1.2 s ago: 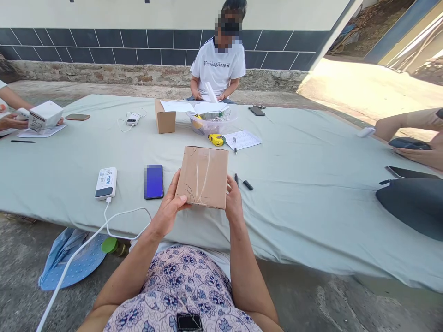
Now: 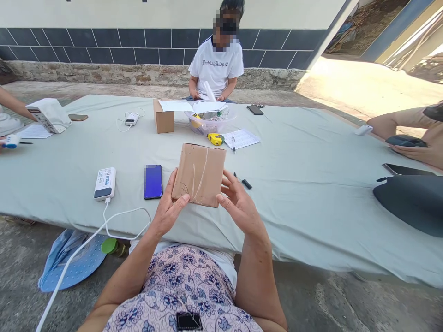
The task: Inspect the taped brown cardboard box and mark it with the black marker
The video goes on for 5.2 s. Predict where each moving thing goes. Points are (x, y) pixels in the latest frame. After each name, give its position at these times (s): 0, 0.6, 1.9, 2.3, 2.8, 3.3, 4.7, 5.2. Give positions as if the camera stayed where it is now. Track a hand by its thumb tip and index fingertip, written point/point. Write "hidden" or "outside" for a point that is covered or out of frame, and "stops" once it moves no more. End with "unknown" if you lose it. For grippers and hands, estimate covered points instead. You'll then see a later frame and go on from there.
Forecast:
taped brown cardboard box: (199, 174) (206, 173) (205, 172) (202, 168) (202, 184) (199, 185) (203, 190) (202, 190)
left hand: (188, 193)/(177, 168) (189, 203)/(196, 179) (189, 200)/(195, 179) (183, 196)/(197, 182) (184, 191)/(180, 173) (175, 184)/(179, 180) (187, 188)/(180, 170) (188, 189)/(181, 171)
right hand: (218, 192)/(223, 167) (225, 184)/(235, 175) (230, 181)/(243, 181) (227, 182)/(233, 179) (215, 184)/(220, 176) (223, 184)/(215, 178) (215, 185)/(222, 178) (210, 185)/(222, 176)

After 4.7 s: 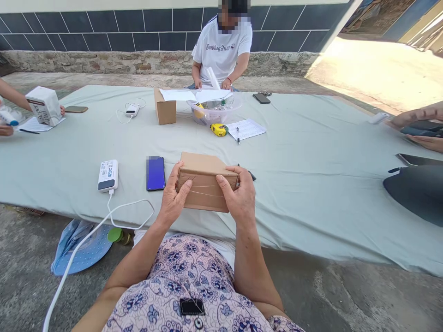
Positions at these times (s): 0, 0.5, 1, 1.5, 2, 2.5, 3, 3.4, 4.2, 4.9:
taped brown cardboard box: (206, 182) (206, 181) (204, 180) (206, 181) (207, 179) (207, 179) (207, 178) (206, 178) (207, 178) (205, 162)
black marker: (240, 166) (240, 166) (240, 166) (242, 180) (244, 190) (252, 189) (213, 185) (258, 186) (236, 176) (238, 168)
left hand: (190, 179)/(183, 161) (191, 180)/(184, 162) (187, 178)/(180, 161) (189, 178)/(181, 161) (191, 174)/(183, 157) (192, 174)/(183, 157) (193, 175)/(184, 157) (191, 175)/(183, 158) (190, 176)/(182, 160) (190, 161)/(183, 154)
right hand: (219, 176)/(226, 169) (214, 176)/(226, 167) (240, 172)/(241, 167) (234, 184)/(235, 181) (246, 190)/(254, 187) (252, 185)/(254, 187) (212, 191)/(211, 190) (255, 184)/(257, 185) (232, 181)/(231, 177) (214, 179)/(225, 158)

